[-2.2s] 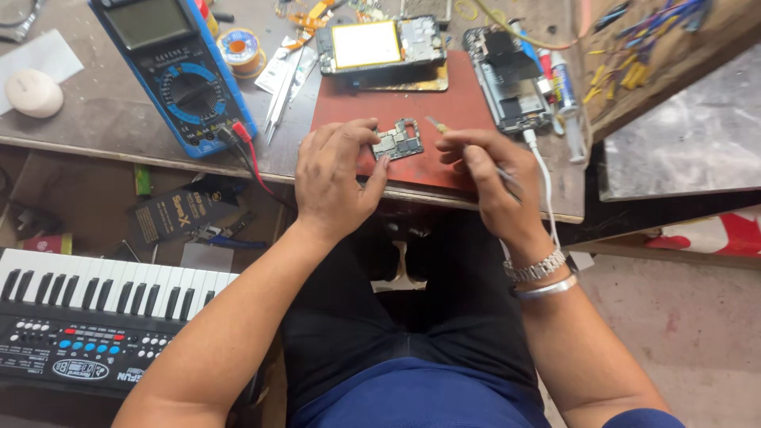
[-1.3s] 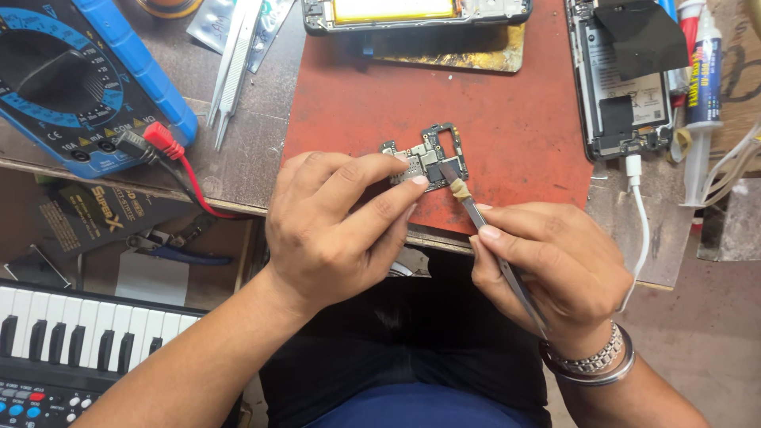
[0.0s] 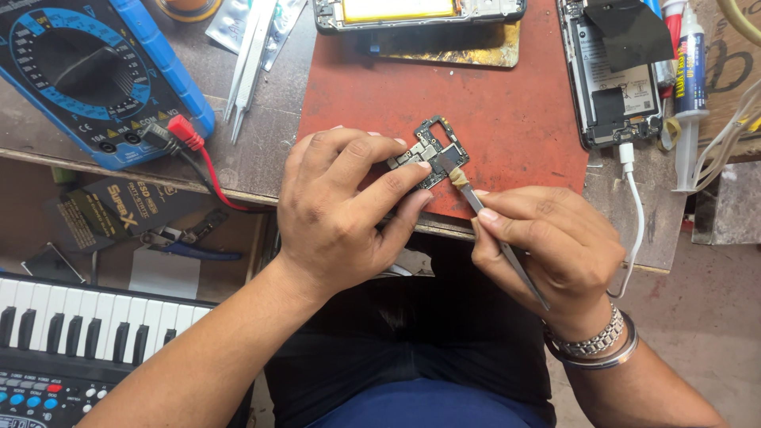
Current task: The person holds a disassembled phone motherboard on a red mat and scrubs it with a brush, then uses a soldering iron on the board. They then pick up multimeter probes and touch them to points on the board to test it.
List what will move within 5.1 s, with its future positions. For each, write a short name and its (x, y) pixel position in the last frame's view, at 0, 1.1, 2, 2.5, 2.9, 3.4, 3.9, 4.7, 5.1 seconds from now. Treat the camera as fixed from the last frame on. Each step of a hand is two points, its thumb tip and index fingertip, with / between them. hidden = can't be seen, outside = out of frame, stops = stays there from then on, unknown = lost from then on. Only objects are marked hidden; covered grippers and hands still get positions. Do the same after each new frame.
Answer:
small phone motherboard: (430, 153) (433, 157) (436, 153) (436, 160) (435, 166) (432, 170) (432, 176) (433, 194) (425, 200)
metal scraper tool with taped blade: (495, 233) (500, 235) (509, 235) (500, 238) (499, 241) (498, 237) (495, 240) (498, 249) (494, 252)
left hand: (423, 191)/(423, 167) (427, 196)/(427, 171) (427, 194)/(427, 168) (426, 201)/(422, 173) (427, 205)/(421, 180) (424, 206)/(419, 181) (421, 213)/(417, 188) (421, 224)/(416, 202) (415, 230)/(410, 208)
right hand: (478, 213)/(490, 213) (482, 219)/(493, 217) (487, 218)/(499, 209) (482, 227)/(494, 223) (483, 232)/(493, 228) (483, 227)/(488, 218) (479, 233)/(485, 226) (484, 242)/(487, 233) (481, 245)/(480, 237)

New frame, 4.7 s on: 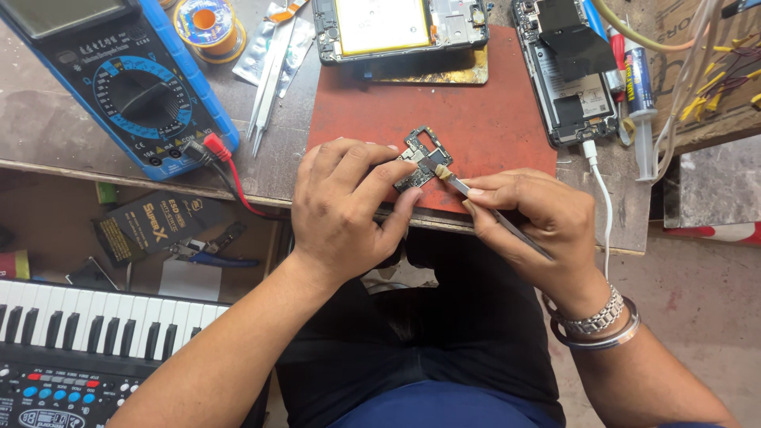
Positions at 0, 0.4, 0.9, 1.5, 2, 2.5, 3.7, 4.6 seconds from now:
metal scraper tool with taped blade: (489, 209) (485, 213) (482, 208) (485, 208) (491, 203) (495, 196) stops
left hand: (413, 190)/(407, 166) (408, 195)/(401, 171) (406, 193)/(399, 168) (405, 192)/(399, 166) (405, 189)/(402, 162) (405, 182)/(405, 159) (407, 178)/(408, 154) (407, 175)/(408, 151)
right hand: (475, 205)/(476, 194) (472, 208)/(470, 198) (469, 203)/(469, 192) (474, 205)/(469, 193) (482, 199)/(474, 185) (486, 193)/(480, 178) stops

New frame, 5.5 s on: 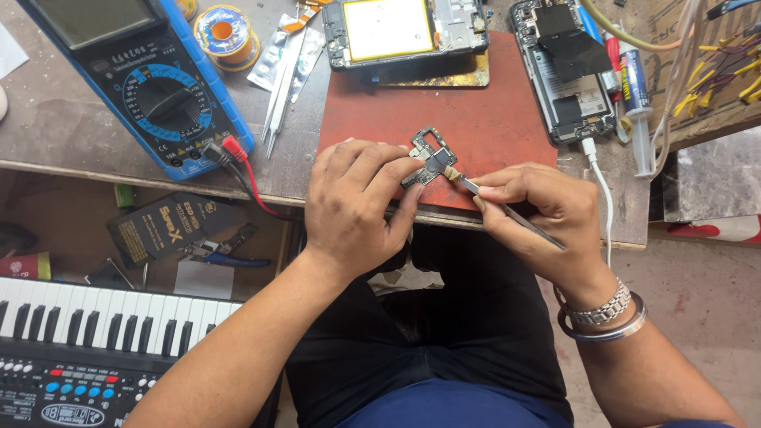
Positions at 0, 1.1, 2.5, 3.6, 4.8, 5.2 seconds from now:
right hand: (488, 199)/(486, 191) (484, 195)/(486, 190) (483, 194)/(489, 188) (489, 190)/(489, 181) (491, 194)/(497, 188) (497, 189)/(499, 183)

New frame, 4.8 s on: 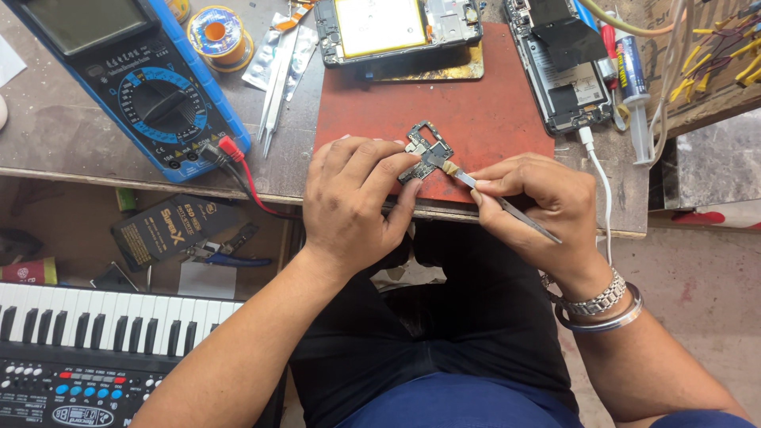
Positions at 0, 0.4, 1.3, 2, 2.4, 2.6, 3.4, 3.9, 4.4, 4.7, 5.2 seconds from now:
small phone motherboard: (424, 152) (426, 152) (427, 151) (427, 149) (428, 149) (428, 150) (428, 152) (428, 152) (421, 154) (415, 151) (411, 161)
metal scraper tool with taped blade: (495, 200) (498, 195) (499, 195) (499, 192) (501, 190) (499, 198) (493, 215) (529, 207) (499, 199) stops
left hand: (416, 180)/(412, 157) (416, 180)/(413, 156) (418, 179)/(414, 156) (418, 178)/(414, 155) (418, 178)/(416, 154) (418, 179)/(416, 156) (422, 195)/(417, 186) (418, 194)/(402, 198) (414, 182)/(402, 143) (412, 184)/(402, 146) (407, 193)/(398, 123)
right hand: (479, 192)/(484, 187) (485, 187)/(487, 182) (484, 189)/(486, 181) (487, 185)/(487, 178) (488, 185)/(487, 177) (483, 193)/(486, 185) (478, 226)/(481, 212) (515, 209)/(520, 203) (482, 191)/(492, 181) stops

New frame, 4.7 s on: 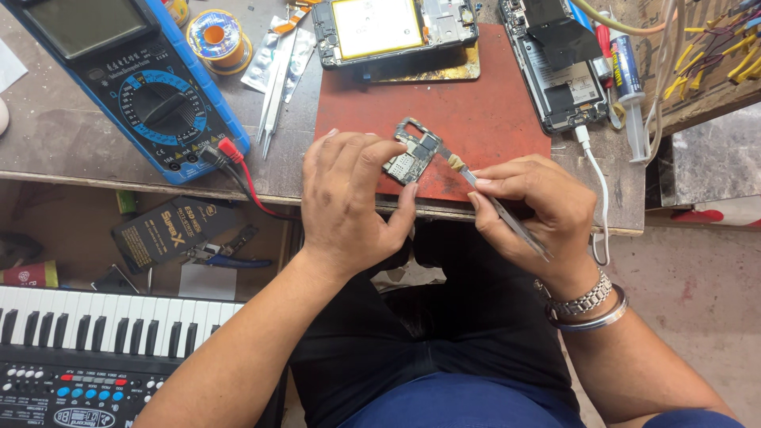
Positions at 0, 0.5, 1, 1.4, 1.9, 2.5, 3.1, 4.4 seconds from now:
metal scraper tool with taped blade: (492, 201) (494, 200) (489, 193) (512, 177) (509, 181) (476, 194) (470, 196) (470, 198)
left hand: (409, 185)/(398, 147) (405, 194)/(395, 124) (430, 191)/(394, 132) (432, 195)/(374, 133) (427, 195)/(369, 136) (433, 193)/(398, 156) (432, 195)/(399, 158) (433, 199)/(397, 162)
right hand: (474, 191)/(486, 182) (476, 190)/(487, 181) (474, 182)/(483, 171) (499, 170)/(516, 158) (497, 172)/(513, 164) (461, 184)/(471, 175) (455, 186)/(460, 178) (454, 190)/(458, 182)

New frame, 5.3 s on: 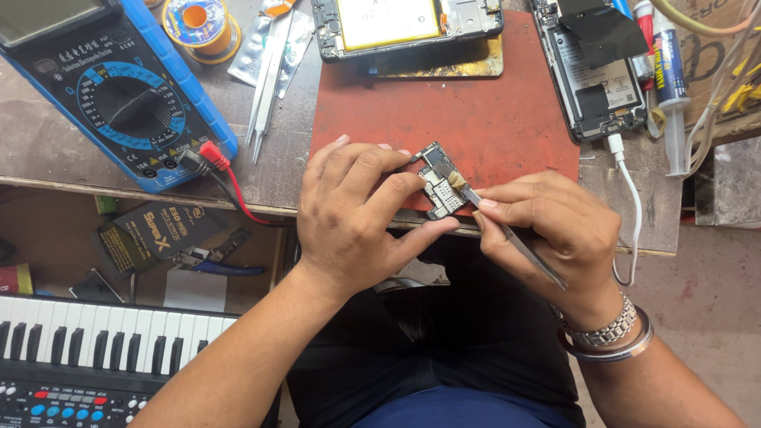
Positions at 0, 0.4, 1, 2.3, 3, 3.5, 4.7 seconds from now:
metal scraper tool with taped blade: (502, 226) (503, 224) (508, 221) (517, 220) stops
right hand: (482, 213)/(490, 204) (481, 211)/(490, 201) (487, 205)/(497, 197) (497, 204)/(502, 198) (500, 204)/(502, 197) (500, 206)/(505, 202) (495, 211)/(500, 204)

